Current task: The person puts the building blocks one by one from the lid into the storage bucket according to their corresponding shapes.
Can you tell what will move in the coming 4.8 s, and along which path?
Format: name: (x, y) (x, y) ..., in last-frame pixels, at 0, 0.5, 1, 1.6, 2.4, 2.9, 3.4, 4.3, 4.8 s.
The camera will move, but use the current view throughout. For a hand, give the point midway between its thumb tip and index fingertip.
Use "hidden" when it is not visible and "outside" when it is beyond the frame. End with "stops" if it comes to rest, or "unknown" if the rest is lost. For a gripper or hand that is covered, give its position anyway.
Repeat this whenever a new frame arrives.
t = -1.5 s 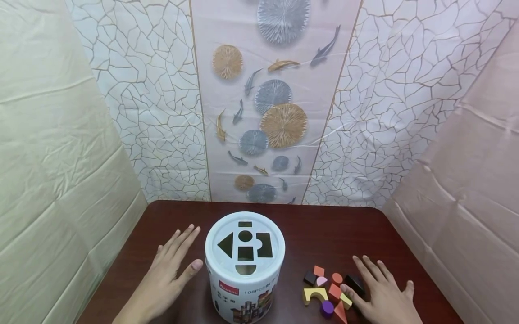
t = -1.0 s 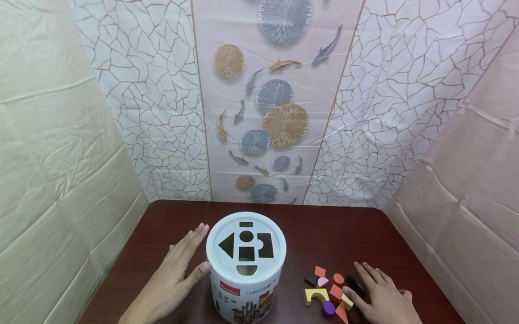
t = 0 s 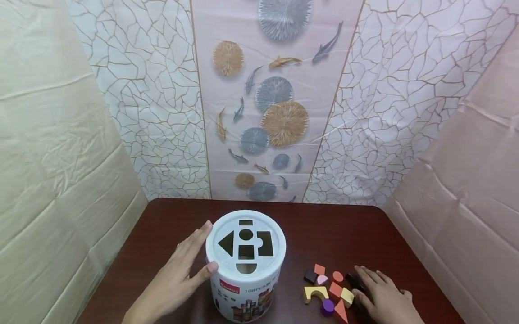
dark brown triangular block: (354, 283) (354, 283) (356, 282) (367, 280) (366, 281) (362, 285) (362, 285) (351, 276) (348, 265)
right hand: (356, 278) (362, 282) (359, 280) (363, 275) (359, 276) (357, 279) (356, 281) (348, 272) (347, 264)

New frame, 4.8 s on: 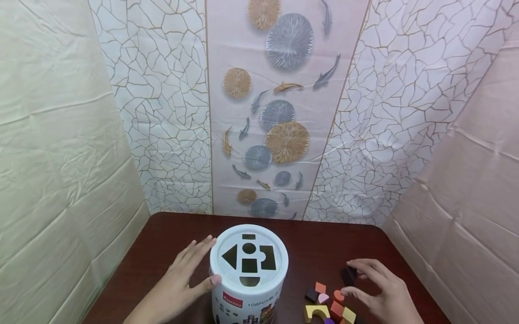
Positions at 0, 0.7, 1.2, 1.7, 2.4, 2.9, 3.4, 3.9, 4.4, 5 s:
dark brown triangular block: (349, 276) (335, 263) (325, 259) (311, 256) (287, 253) (268, 250) (258, 246) (248, 246) (242, 249) (233, 251)
right hand: (348, 277) (335, 262) (326, 257) (310, 255) (289, 251) (270, 250) (259, 247) (251, 247) (243, 249) (235, 251)

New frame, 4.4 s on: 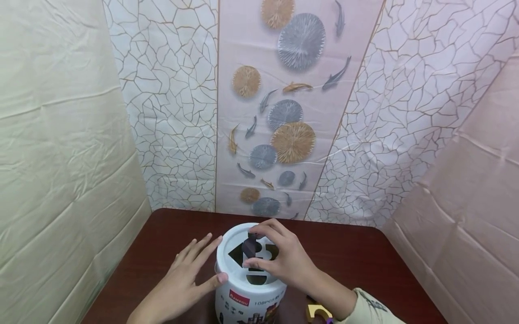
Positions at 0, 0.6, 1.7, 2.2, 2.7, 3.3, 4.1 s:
right hand: (251, 248) (243, 250) (245, 247) (259, 246) (289, 250) (320, 254) (337, 273)

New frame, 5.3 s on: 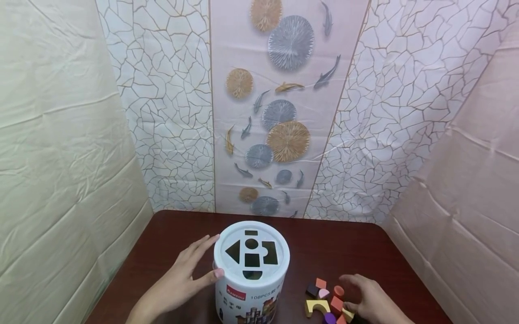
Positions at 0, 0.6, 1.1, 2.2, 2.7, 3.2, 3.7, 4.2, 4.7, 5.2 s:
yellow cube block: (347, 314) (347, 314) (349, 310) (341, 290) (333, 283) (329, 273) (322, 265) (317, 259) (308, 255) (296, 249)
right hand: (344, 292) (345, 302) (345, 303) (337, 283) (330, 277) (329, 269) (324, 259) (320, 254) (313, 250) (302, 247)

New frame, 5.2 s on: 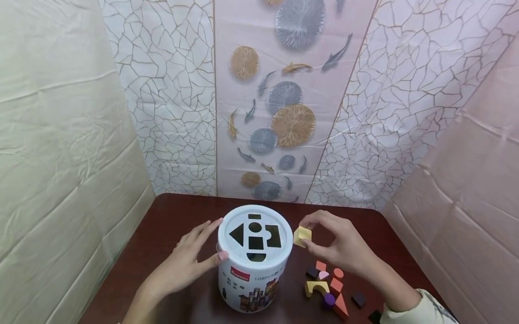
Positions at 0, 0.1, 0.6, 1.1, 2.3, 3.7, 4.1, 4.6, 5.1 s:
yellow cube block: (302, 237) (300, 236) (289, 234) (281, 234) (261, 236) hidden hidden hidden hidden
right hand: (306, 234) (303, 233) (293, 232) (285, 231) (265, 234) (279, 235) (297, 236) (314, 241) (326, 247)

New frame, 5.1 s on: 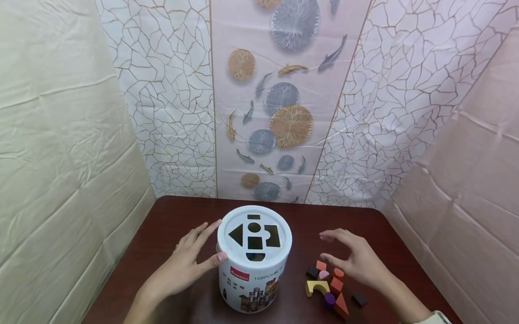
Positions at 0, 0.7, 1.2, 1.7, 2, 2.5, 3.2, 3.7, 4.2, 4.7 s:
orange cube block: (336, 286) (336, 286) (336, 286) (336, 286) (336, 286) (336, 284) (336, 273) (332, 263) (327, 259) (323, 255)
right hand: (325, 246) (332, 257) (337, 262) (339, 270) (338, 277) (335, 280) (338, 267) (336, 260) (333, 254) (328, 250)

